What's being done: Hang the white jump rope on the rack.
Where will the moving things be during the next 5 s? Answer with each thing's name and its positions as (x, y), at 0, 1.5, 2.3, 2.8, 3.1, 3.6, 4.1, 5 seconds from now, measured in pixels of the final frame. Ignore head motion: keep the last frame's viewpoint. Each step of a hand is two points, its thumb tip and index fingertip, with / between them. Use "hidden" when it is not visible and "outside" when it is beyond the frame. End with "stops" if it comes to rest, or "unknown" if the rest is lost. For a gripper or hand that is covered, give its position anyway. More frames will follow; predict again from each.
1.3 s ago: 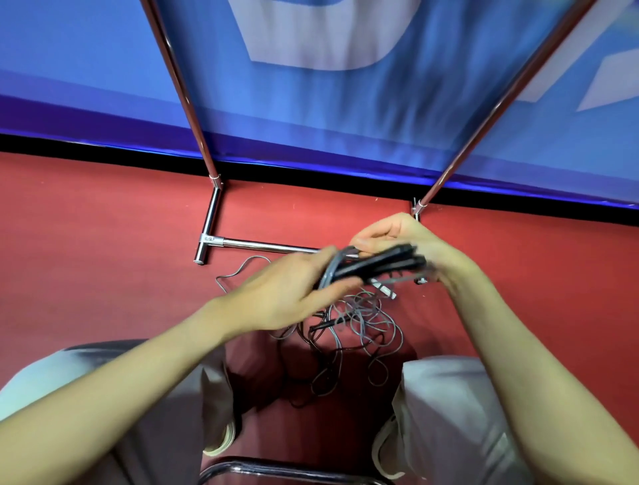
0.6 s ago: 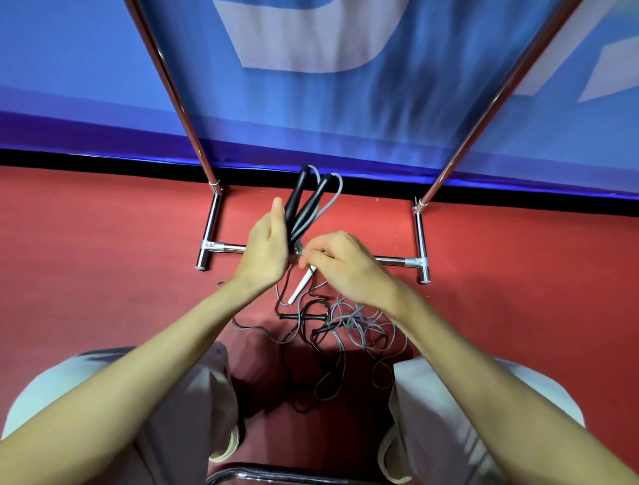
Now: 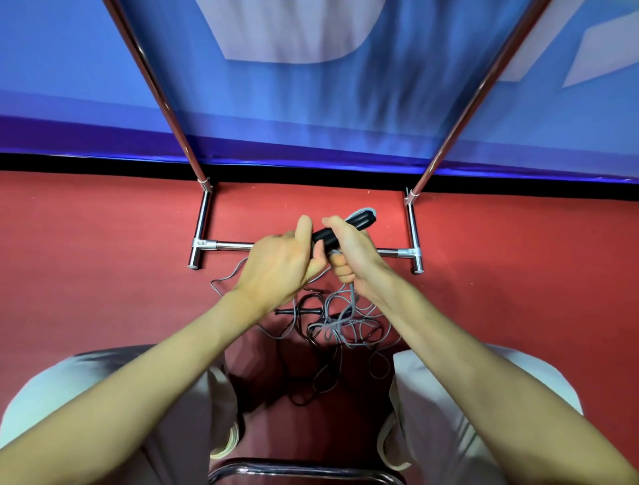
gray jump rope with black handles: (324, 238) (318, 211) (310, 265) (331, 308) (347, 307) (253, 200) (310, 272) (347, 293)
left hand: (320, 242)/(303, 242) (295, 198)/(286, 214) (287, 247)/(276, 266) (319, 292)/(301, 296) (342, 287)/(319, 306) (231, 195)/(247, 218) (288, 243)/(281, 274) (318, 282)/(313, 301)
right hand: (323, 222)/(338, 243) (325, 192)/(337, 212) (303, 241)/(316, 250) (320, 262)/(356, 261) (323, 239)/(368, 261) (308, 236)/(317, 242) (299, 245)/(301, 259) (346, 237)/(382, 262)

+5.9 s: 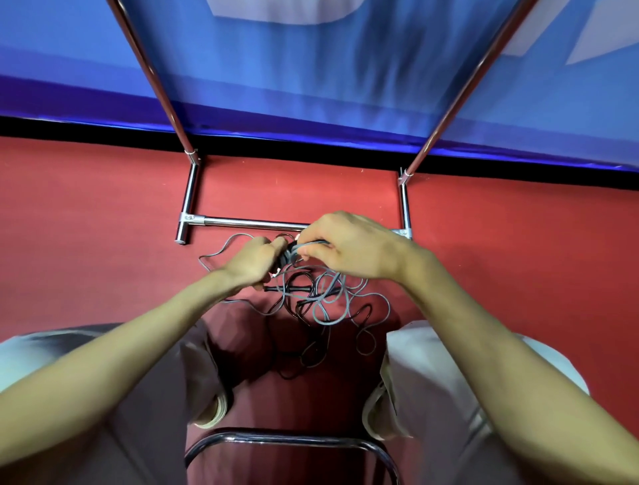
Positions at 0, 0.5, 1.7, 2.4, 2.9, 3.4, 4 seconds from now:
gray jump rope with black handles: (291, 255) (318, 290) (277, 226) (316, 303) (325, 298) (308, 239) (267, 215)
left hand: (282, 241)/(284, 262) (324, 290)/(293, 283) (268, 213)/(266, 245) (313, 312)/(295, 304) (318, 314)/(303, 312) (307, 214)/(307, 271) (264, 195)/(260, 232)
right hand: (299, 245)/(312, 259) (318, 235)/(331, 231) (298, 240)/(319, 253) (313, 240)/(356, 248) (323, 234)/(373, 241) (333, 211)/(363, 245) (321, 247)/(323, 253)

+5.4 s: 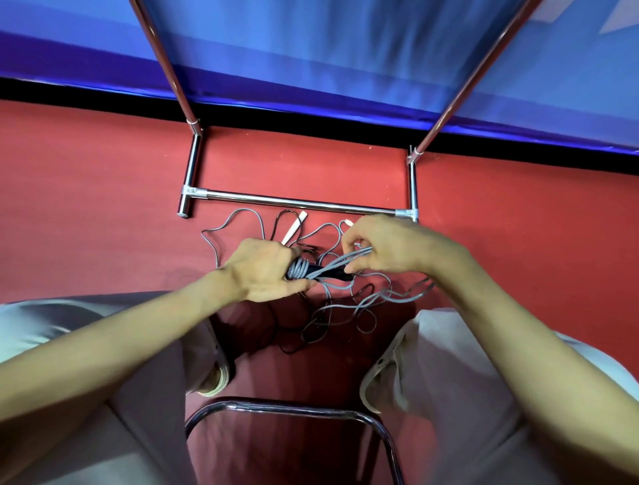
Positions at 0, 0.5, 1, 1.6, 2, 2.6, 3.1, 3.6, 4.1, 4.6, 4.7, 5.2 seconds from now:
gray jump rope with black handles: (312, 270) (320, 287) (329, 281) (315, 211) (303, 179) (317, 181) (313, 171) (297, 178) (294, 202) (310, 211) (313, 214) (301, 211)
left hand: (314, 276)/(292, 258) (327, 299)/(308, 272) (337, 292)/(318, 299) (324, 209)/(311, 239) (302, 155)/(304, 204) (320, 197)/(294, 173) (335, 180)/(326, 137) (315, 184)/(302, 164) (308, 209)/(300, 186) (297, 222)/(305, 186) (292, 218)/(304, 188) (315, 173)/(316, 222)
right hand: (342, 270)/(350, 261) (350, 268)/(379, 286) (395, 256)/(374, 212) (337, 217)/(357, 227) (334, 171)/(337, 195) (321, 159)/(344, 186) (325, 150)/(340, 182) (320, 158)/(312, 204) (321, 221)/(321, 223) (325, 177)/(316, 229) (321, 188)/(318, 229) (315, 187)/(336, 213)

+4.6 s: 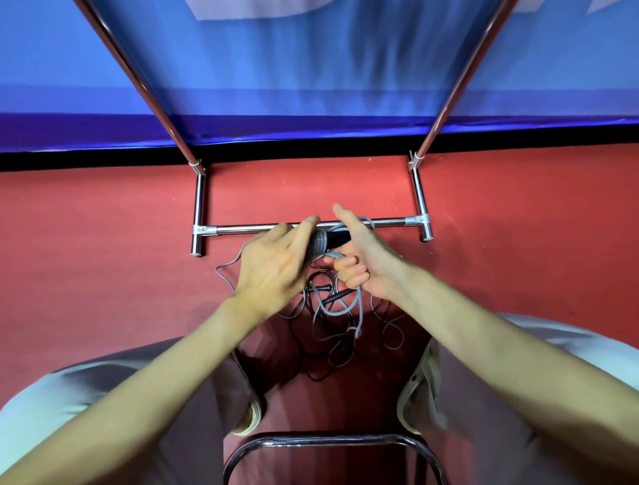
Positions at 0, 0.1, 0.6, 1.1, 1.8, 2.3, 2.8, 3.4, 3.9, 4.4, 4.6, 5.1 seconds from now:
gray jump rope with black handles: (318, 242) (321, 244) (308, 246) (295, 220) (319, 244) (320, 219) (306, 206) (310, 209) (307, 234) (290, 227) (288, 222) (302, 217)
left hand: (307, 254)/(309, 218) (301, 250)/(309, 220) (317, 206)/(325, 253) (286, 192)/(287, 236) (306, 270)/(307, 232) (320, 209)/(314, 214) (298, 184)/(304, 230) (307, 209)/(283, 224) (315, 192)/(324, 265) (296, 190)/(302, 255) (291, 182)/(301, 247) (295, 192)/(283, 242)
right hand: (328, 207)/(327, 260) (325, 217)/(329, 259) (319, 220)/(344, 244) (323, 208)/(334, 237) (332, 217)/(328, 256) (332, 194)/(361, 230) (327, 185)/(343, 219) (322, 188)/(332, 210) (318, 199)/(333, 232) (324, 206)/(329, 220) (327, 206)/(354, 223) (314, 221)/(312, 242)

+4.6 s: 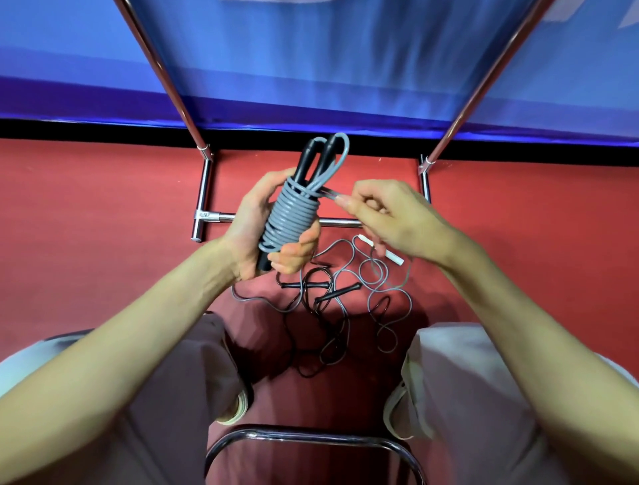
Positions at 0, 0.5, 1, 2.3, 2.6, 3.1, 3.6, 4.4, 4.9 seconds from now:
gray jump rope with black handles: (294, 212) (308, 209) (315, 225) (298, 213) (314, 216) (322, 216) (309, 222) (314, 209) (319, 200)
left hand: (300, 172)/(304, 239) (303, 183)/(286, 233) (317, 227)/(302, 230) (302, 182)/(299, 227) (313, 198)/(284, 247) (332, 228)/(299, 225) (317, 180)/(338, 235) (311, 205)/(301, 215) (339, 204)/(313, 205)
right hand: (334, 200)/(361, 220) (320, 214)/(315, 235) (334, 189)/(351, 233) (341, 218)/(339, 230) (336, 226)/(326, 237) (333, 194)/(353, 213) (326, 187)/(339, 220) (335, 186)/(331, 215) (335, 176)/(366, 199)

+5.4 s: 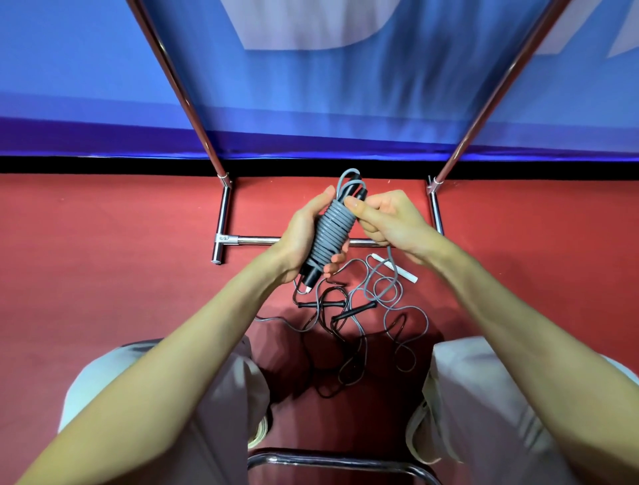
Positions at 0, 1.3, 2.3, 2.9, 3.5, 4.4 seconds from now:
gray jump rope with black handles: (332, 230) (338, 215) (324, 227) (338, 229) (327, 239) (339, 243)
left hand: (336, 189)/(347, 236) (362, 221)/(328, 229) (323, 209)/(311, 245) (348, 236)/(319, 235) (338, 195)/(340, 249) (340, 237)/(322, 253)
right hand: (346, 200)/(372, 221) (354, 188)/(381, 205) (344, 233)/(338, 250) (352, 215)/(380, 230) (351, 213)/(376, 230) (361, 231)/(352, 255)

